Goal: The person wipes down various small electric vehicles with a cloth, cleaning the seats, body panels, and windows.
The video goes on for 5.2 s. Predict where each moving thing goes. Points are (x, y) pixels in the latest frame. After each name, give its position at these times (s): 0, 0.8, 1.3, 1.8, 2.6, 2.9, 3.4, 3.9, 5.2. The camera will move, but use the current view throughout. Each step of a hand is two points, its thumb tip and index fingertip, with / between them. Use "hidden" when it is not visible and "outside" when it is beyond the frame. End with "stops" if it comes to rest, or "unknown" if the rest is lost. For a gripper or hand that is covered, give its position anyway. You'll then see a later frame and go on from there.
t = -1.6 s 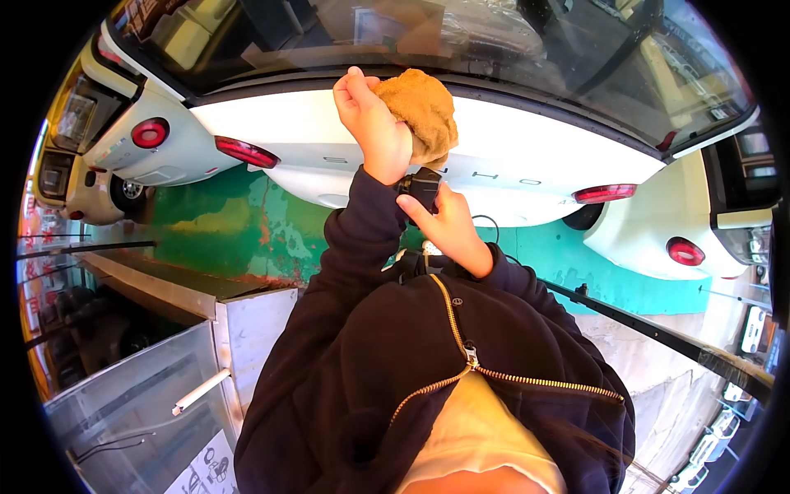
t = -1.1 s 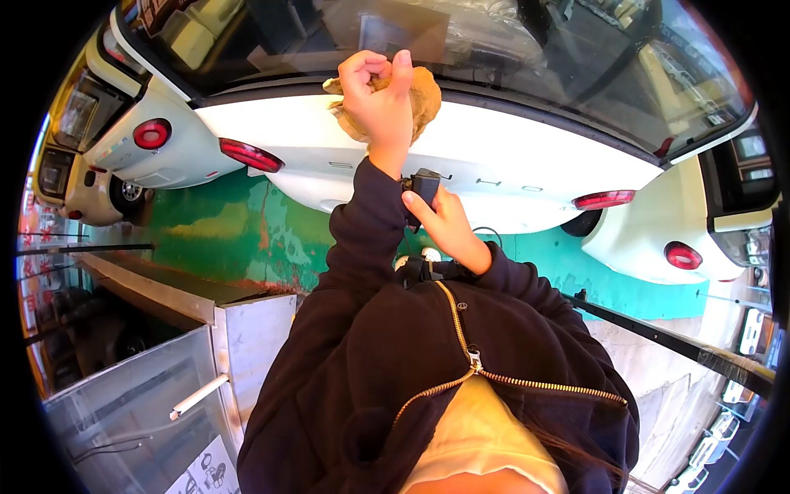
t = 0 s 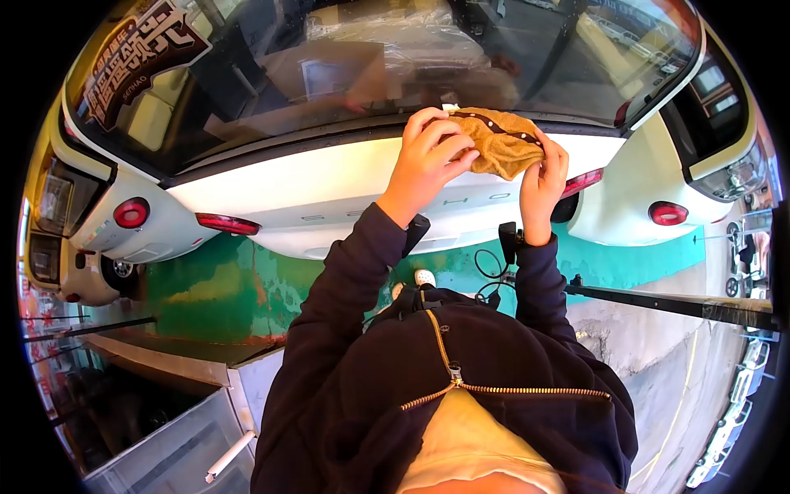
mustard-yellow cleaning cloth: (499, 141) (452, 150) (376, 182) (427, 143) (188, 209) (193, 229) (177, 216) (198, 229) (195, 198)
left hand: (463, 150)/(461, 140) (429, 188)/(435, 173) (364, 229)/(365, 223) (411, 171)/(412, 163) (192, 226)/(183, 217) (197, 245)/(185, 223) (169, 231)/(169, 214) (190, 238)/(186, 216) (194, 204)/(191, 187)
right hand: (539, 162)/(535, 131) (450, 174)/(454, 144) (382, 212)/(384, 168) (425, 166)/(444, 127) (191, 219)/(176, 199) (197, 241)/(185, 234) (190, 210)/(193, 188) (210, 225)/(208, 214) (198, 204)/(191, 183)

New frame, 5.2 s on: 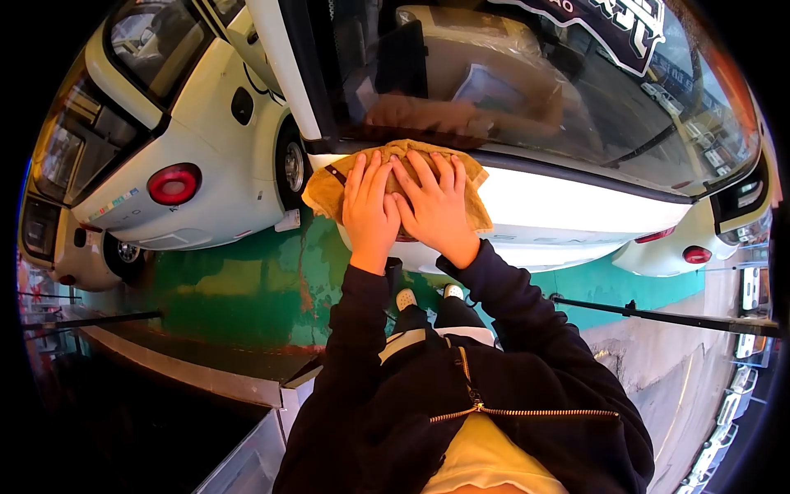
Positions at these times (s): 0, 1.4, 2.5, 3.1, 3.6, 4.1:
mustard-yellow cleaning cloth: (395, 183) (647, 212) (671, 208) (678, 239) stops
left hand: (385, 191)/(392, 166) (642, 229)/(653, 216) (670, 230)/(680, 217) (671, 256)/(663, 221) (686, 253)/(676, 222) (670, 241)/(669, 216)
right hand: (400, 193)/(398, 161) (655, 222)/(663, 208) (682, 213)/(684, 207) (681, 248)/(686, 247) (683, 242)/(670, 238) (696, 234)/(694, 234)

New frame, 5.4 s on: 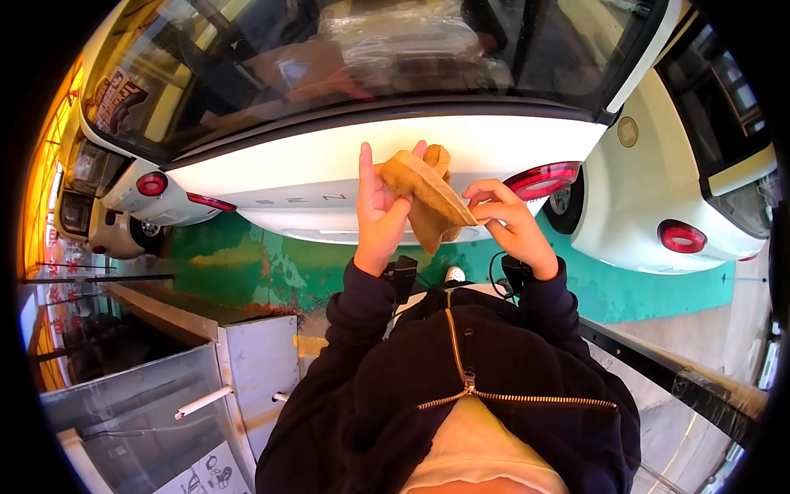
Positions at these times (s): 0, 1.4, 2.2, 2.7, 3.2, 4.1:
mustard-yellow cleaning cloth: (425, 194) (490, 205) (487, 243) (459, 170) outside (455, 39)
left hand: (411, 196)/(364, 136) (489, 197)/(481, 187) (471, 233)/(487, 222) (383, 180)/(404, 166) outside (354, 36)/(339, 6)
right hand: (486, 221)/(472, 221) (518, 193)/(523, 183) (463, 229)/(476, 188) (546, 172)/(549, 154) unknown

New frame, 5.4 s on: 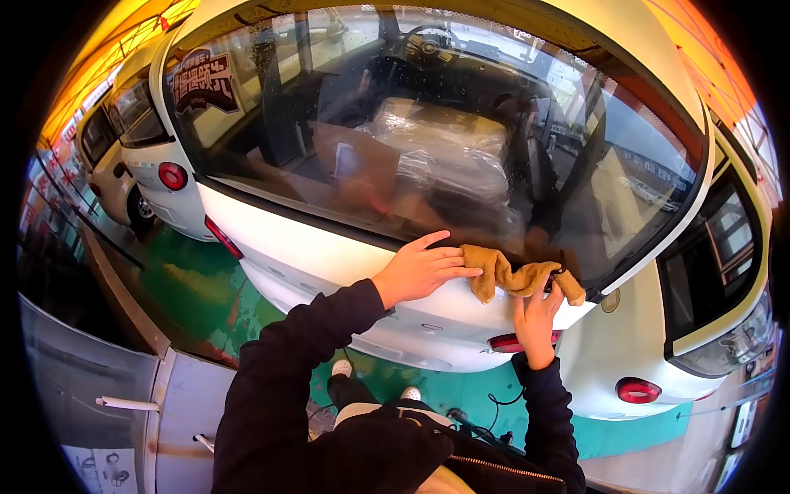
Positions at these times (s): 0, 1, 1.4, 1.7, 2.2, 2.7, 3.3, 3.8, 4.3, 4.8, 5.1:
mustard-yellow cleaning cloth: (516, 275) (287, 153) (293, 214) (238, 126) (192, 150) (186, 254) (158, 267) (134, 242) (124, 234) (124, 207) (122, 188)
left hand: (451, 274)/(480, 269) (249, 185)/(241, 147) (256, 226)/(255, 198) (223, 169)/(213, 144) (194, 207)/(183, 187) (193, 297)/(179, 276) (169, 275)/(164, 267) (136, 252)/(135, 240) (127, 235)/(132, 237) (117, 207)/(123, 203) (113, 189)/(120, 186)
right hand: (515, 294)/(544, 271) (312, 179)/(331, 140) (307, 236)/(330, 211) (250, 132)/(245, 91) (199, 145)/(184, 122) (194, 232)/(189, 222) (153, 261)/(151, 252) (134, 236)/(131, 233) (122, 224)/(118, 218) (128, 200)/(136, 207) (130, 182)/(132, 181)

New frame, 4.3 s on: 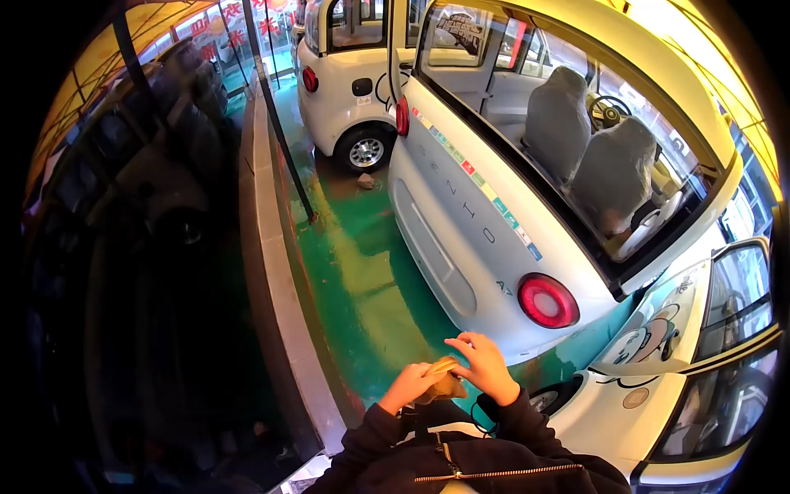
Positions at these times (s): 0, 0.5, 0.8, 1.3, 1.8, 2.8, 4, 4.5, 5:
mustard-yellow cleaning cloth: (442, 378) (434, 267) (445, 216) (466, 145) (464, 144) (415, 96) (426, 98) (427, 97) (467, 137)
left hand: (441, 373)/(441, 372) (414, 245)/(428, 246) (421, 193)/(435, 198) (457, 141)/(462, 136) (451, 147)/(455, 141) (409, 100)/(412, 98) (418, 101)/(426, 99) (423, 104)/(432, 99) (460, 152)/(473, 140)
right hand: (453, 366)/(450, 341) (459, 273)/(460, 294) (472, 224)/(470, 221) (470, 157)/(485, 153) (453, 154)/(476, 150) (406, 99)/(420, 95) (418, 100)/(426, 99) (421, 104)/(431, 100) (460, 141)/(471, 139)

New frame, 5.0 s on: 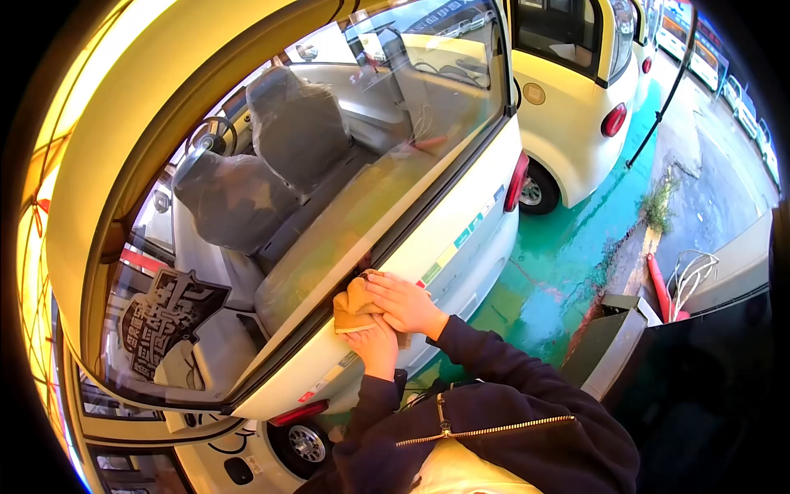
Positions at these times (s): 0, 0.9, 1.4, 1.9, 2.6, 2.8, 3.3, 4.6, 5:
mustard-yellow cleaning cloth: (358, 305) (455, 201) (490, 159) (513, 130) (468, 37) (467, 83) (474, 146) (382, 148) (456, 67)
left hand: (379, 313)/(352, 298) (472, 215)/(448, 199) (505, 172)/(484, 158) (526, 140)/(508, 130) (466, 47)/(443, 31) (471, 97)/(452, 81) (478, 159)/(461, 150) (422, 167)/(412, 156) (489, 109)/(466, 91)
right hand: (378, 312)/(372, 296) (478, 203)/(471, 189) (511, 157)/(502, 145) (530, 139)/(525, 131) (480, 34)/(469, 14) (485, 87)/(474, 78) (495, 150)/(488, 140) (411, 144)/(401, 134) (471, 63)/(459, 39)

